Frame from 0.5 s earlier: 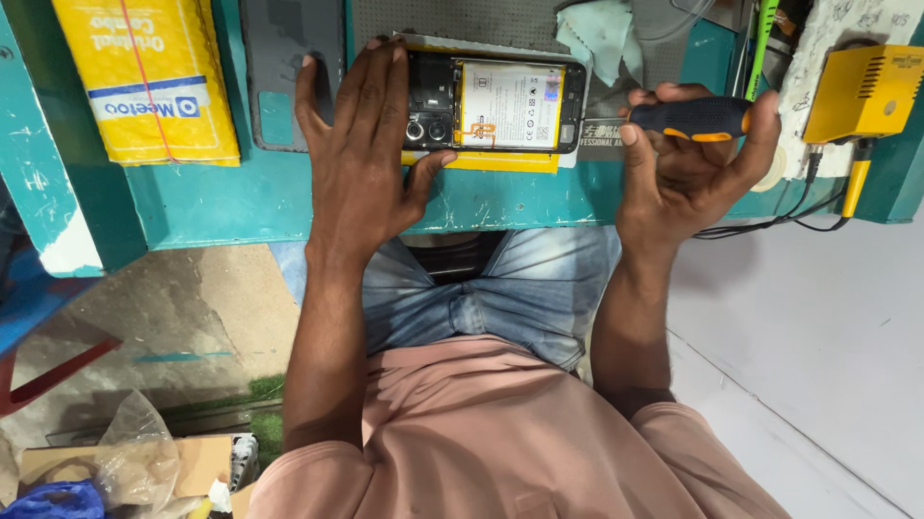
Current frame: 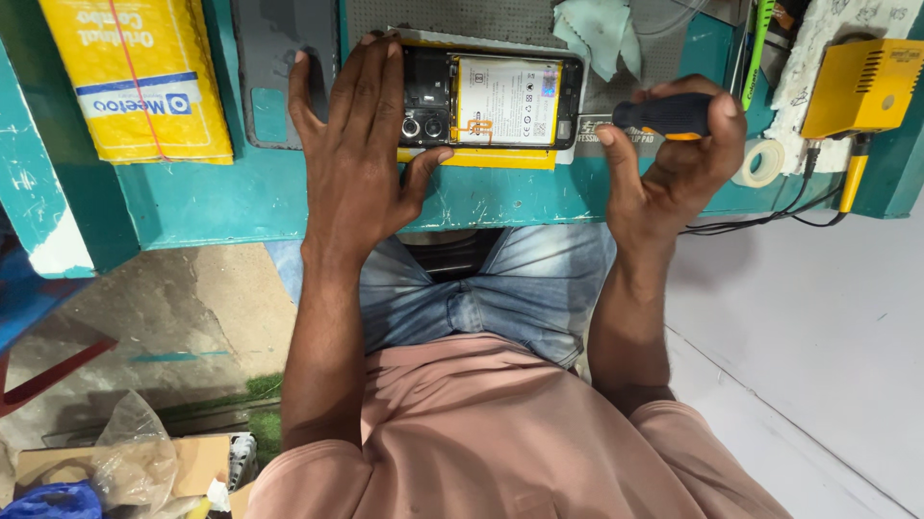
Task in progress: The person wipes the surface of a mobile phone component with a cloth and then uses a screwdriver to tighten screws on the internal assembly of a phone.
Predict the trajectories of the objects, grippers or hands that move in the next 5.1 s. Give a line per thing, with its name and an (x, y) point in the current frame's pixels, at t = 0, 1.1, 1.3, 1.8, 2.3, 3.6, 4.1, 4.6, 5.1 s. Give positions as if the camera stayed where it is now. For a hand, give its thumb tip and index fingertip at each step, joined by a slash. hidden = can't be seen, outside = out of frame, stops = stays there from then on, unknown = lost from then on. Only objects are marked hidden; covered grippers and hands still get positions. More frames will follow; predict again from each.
black and orange screwdriver: (658, 115) (654, 103) (659, 105) (651, 107) (662, 92) (661, 95) (722, 79) (696, 107) (704, 110)
opened black smartphone with exposed battery: (484, 101) (481, 100) (483, 99) (481, 99) (481, 100) (479, 103) (486, 103) (486, 99) (514, 87)
left hand: (456, 148)/(390, 50) (454, 148)/(387, 53) (455, 144)/(389, 48) (452, 147)/(386, 50) (455, 149)/(387, 48) (453, 148)/(386, 53) (456, 154)/(387, 53) (449, 153)/(384, 48) (477, 152)/(413, 35)
right hand: (600, 123)/(725, 105) (608, 123)/(708, 82) (595, 123)/(732, 90) (606, 120)/(695, 89) (598, 117)/(735, 75) (594, 119)/(724, 82) (649, 86)/(810, 71) (647, 109)/(785, 107) (658, 108)/(794, 100)

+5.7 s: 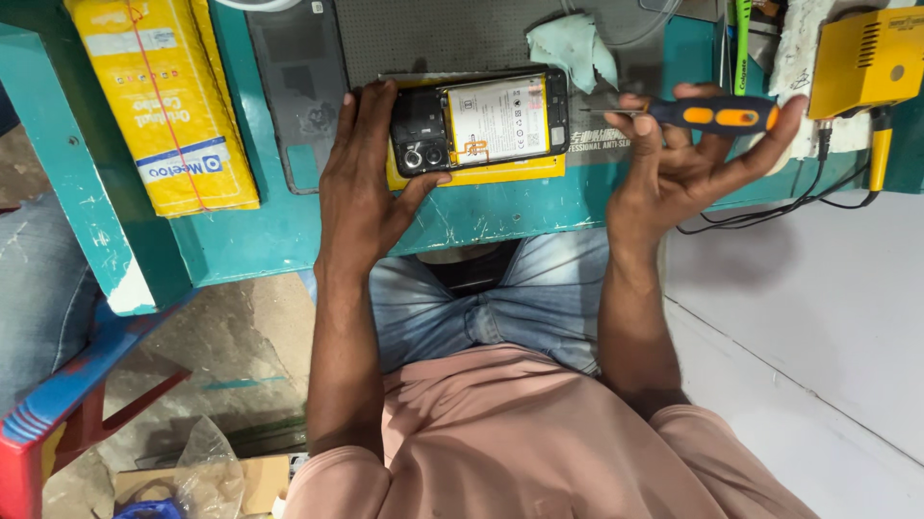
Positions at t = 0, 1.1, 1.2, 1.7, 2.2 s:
black and orange screwdriver: (693, 114) (629, 82) (629, 82) (623, 87) (628, 90)
right hand: (648, 116)/(791, 125) (589, 98)/(679, 50) (593, 99)/(673, 53) (577, 111)/(655, 65) (594, 111)/(677, 67)

